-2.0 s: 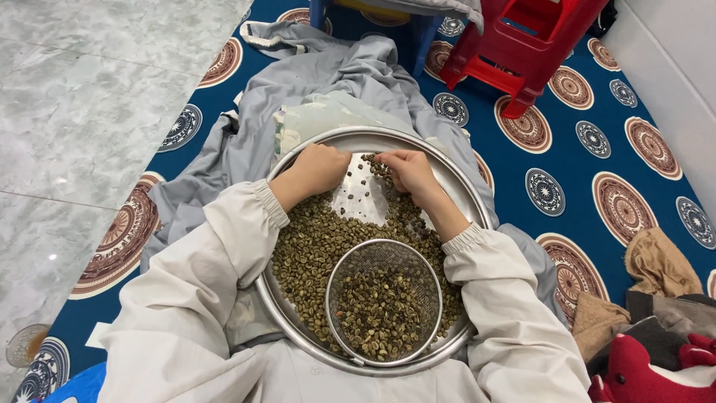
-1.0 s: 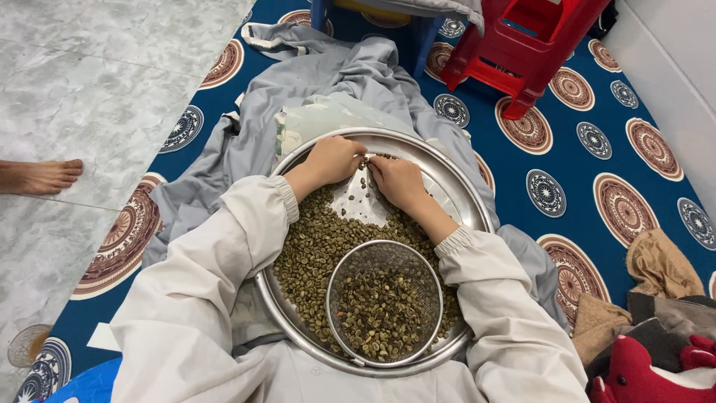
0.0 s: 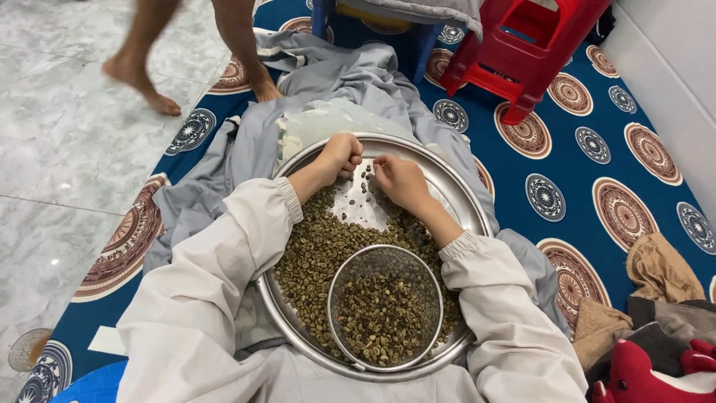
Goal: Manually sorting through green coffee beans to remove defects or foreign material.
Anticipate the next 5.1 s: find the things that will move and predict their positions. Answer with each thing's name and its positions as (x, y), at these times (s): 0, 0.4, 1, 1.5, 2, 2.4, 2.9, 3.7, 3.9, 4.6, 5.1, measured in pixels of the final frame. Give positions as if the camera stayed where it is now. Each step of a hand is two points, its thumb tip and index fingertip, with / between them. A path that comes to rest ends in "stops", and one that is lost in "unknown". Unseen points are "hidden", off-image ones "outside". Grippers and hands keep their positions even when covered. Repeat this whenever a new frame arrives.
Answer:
small batch of green coffee beans: (370, 179) (379, 170) (383, 177) (372, 173) (377, 168) (376, 168) (387, 176) (377, 166) (376, 167) (388, 181) (381, 168)
left hand: (360, 149)/(357, 151) (375, 146)/(377, 164) (374, 144)/(371, 161) (362, 162)/(363, 163) (359, 171)/(356, 173) (362, 171)/(360, 167) (353, 151)/(355, 151) (362, 171)/(363, 172) (363, 172)/(364, 171) (352, 151)/(355, 153) (353, 146)/(359, 153)
right hand: (376, 167)/(378, 162) (378, 165)/(376, 159) (383, 158)/(375, 153) (372, 180)/(370, 175) (373, 178)/(370, 172) (375, 180)/(374, 173) (405, 150)/(404, 152) (380, 177)/(378, 171) (377, 181)/(378, 175) (394, 167)/(382, 164) (379, 176)/(371, 172)

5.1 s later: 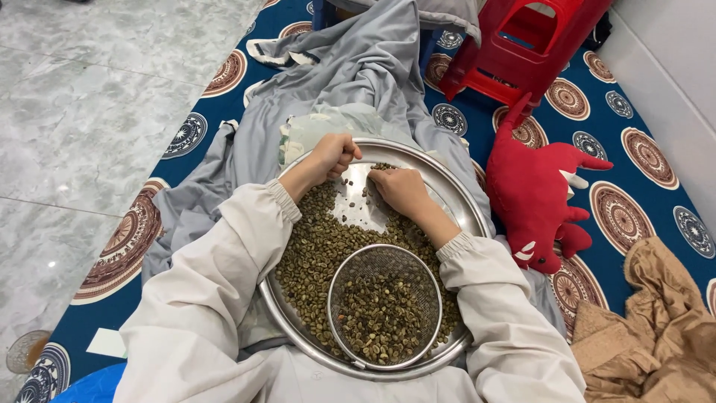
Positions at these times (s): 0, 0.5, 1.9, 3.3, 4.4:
small batch of green coffee beans: (379, 170) (389, 182) (389, 182) (389, 182) (366, 191)
left hand: (351, 148)/(358, 155) (357, 164)/(357, 162) (341, 159)/(344, 161) (386, 328)/(396, 336) (368, 162)/(376, 158)
right hand: (378, 178)/(370, 174) (389, 161)/(387, 160) (397, 155)/(395, 157) (458, 146)/(427, 144) (351, 198)/(361, 167)

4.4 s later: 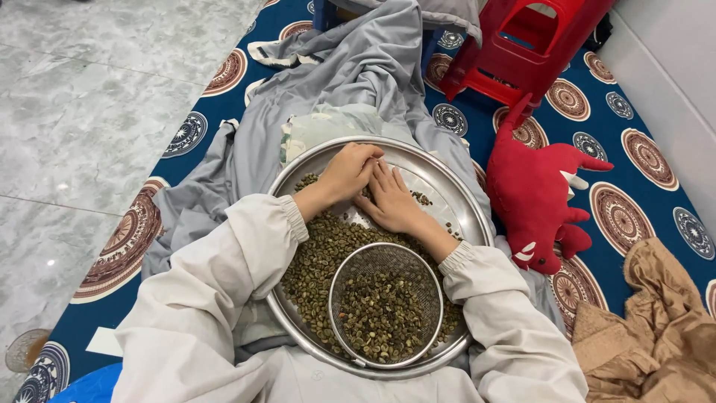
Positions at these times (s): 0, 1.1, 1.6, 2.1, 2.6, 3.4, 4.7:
left hand: (372, 161)/(380, 157) (375, 174)/(372, 172) (375, 171)/(372, 167) (371, 150)/(373, 152) stops
right hand: (354, 196)/(365, 165) (384, 180)/(381, 175) (386, 176)/(386, 174) (392, 174)/(394, 172) (401, 169)/(401, 168) (397, 184)/(393, 180) (421, 153)/(416, 155)

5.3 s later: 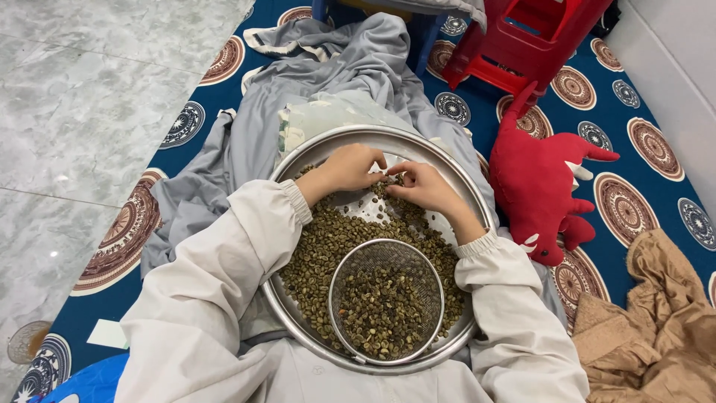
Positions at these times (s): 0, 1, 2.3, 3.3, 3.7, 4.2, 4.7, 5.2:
left hand: (380, 174)/(379, 168) (378, 171)/(374, 167) (375, 170)/(373, 168) (373, 165)/(370, 162) (368, 145)/(371, 152) (370, 149)/(376, 159) (369, 152)/(372, 158) (369, 152)/(370, 157)
right hand: (392, 193)/(390, 178) (392, 174)/(394, 172) (389, 179)/(388, 175) (412, 157)/(406, 156) (406, 172)/(401, 165) (401, 172)/(402, 169) (406, 171)/(403, 165) (408, 173)/(408, 169)

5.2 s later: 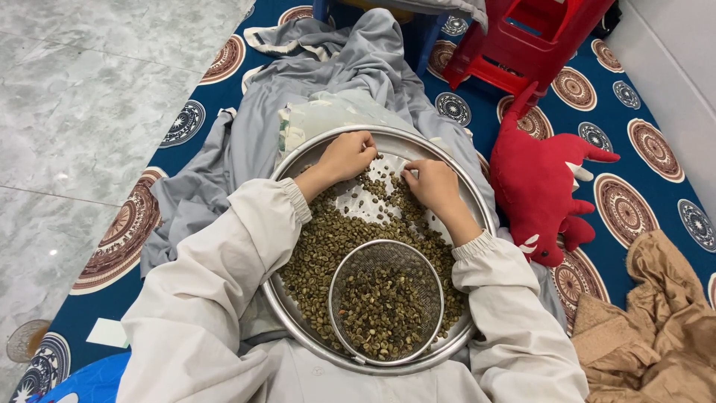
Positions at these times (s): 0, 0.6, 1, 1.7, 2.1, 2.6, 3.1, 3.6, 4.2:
small batch of green coffee beans: (388, 188) (388, 188) (389, 189) (389, 192) (389, 192) (382, 190) (374, 184) (385, 189) (389, 191)
left hand: (369, 152)/(370, 157) (369, 152)/(371, 157) (370, 153)/(370, 157) (371, 154)/(372, 157) (374, 168)/(375, 167) (375, 174)/(375, 170) (365, 146)/(368, 155) (369, 164)/(370, 164) (368, 165)/(367, 163)
right hand: (408, 173)/(408, 169) (413, 175)/(414, 174) (417, 177)/(418, 179) (413, 162)/(410, 162) (417, 162)/(409, 161) (388, 178)/(387, 174) (385, 178)/(381, 175) (393, 170)/(393, 167) (416, 169)/(406, 170)

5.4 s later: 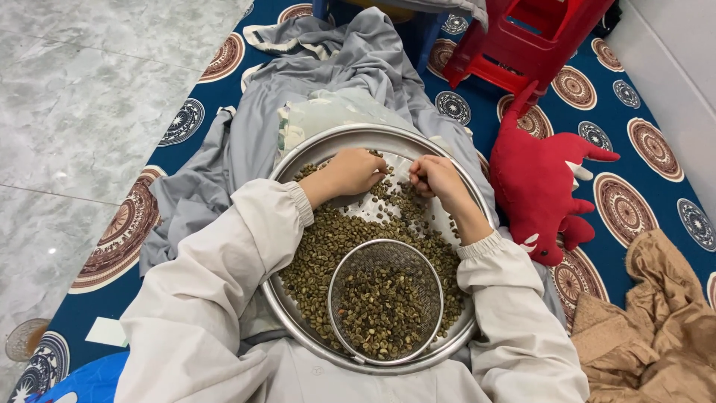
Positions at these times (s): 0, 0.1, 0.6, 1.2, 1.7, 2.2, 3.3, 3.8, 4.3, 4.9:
small batch of green coffee beans: (392, 190) (393, 190) (387, 189) (387, 191) (394, 196) (393, 179) (392, 169) stops
left hand: (380, 176)/(379, 174) (381, 176)/(379, 175) (379, 176)/(378, 175) (382, 150)/(379, 155) (376, 220)/(369, 222) (382, 194)/(378, 193) (379, 165)/(378, 164) (378, 165)/(379, 165) (377, 165)/(378, 165) (385, 171)/(387, 168)
right hand: (419, 170)/(413, 170) (412, 174)/(404, 180) (407, 185)/(405, 185) (424, 160)/(422, 165) (408, 220)/(416, 224) (391, 200)/(403, 201) (407, 173)/(405, 168) (402, 174)/(396, 167) (402, 165)/(402, 167) (403, 179)/(397, 173)

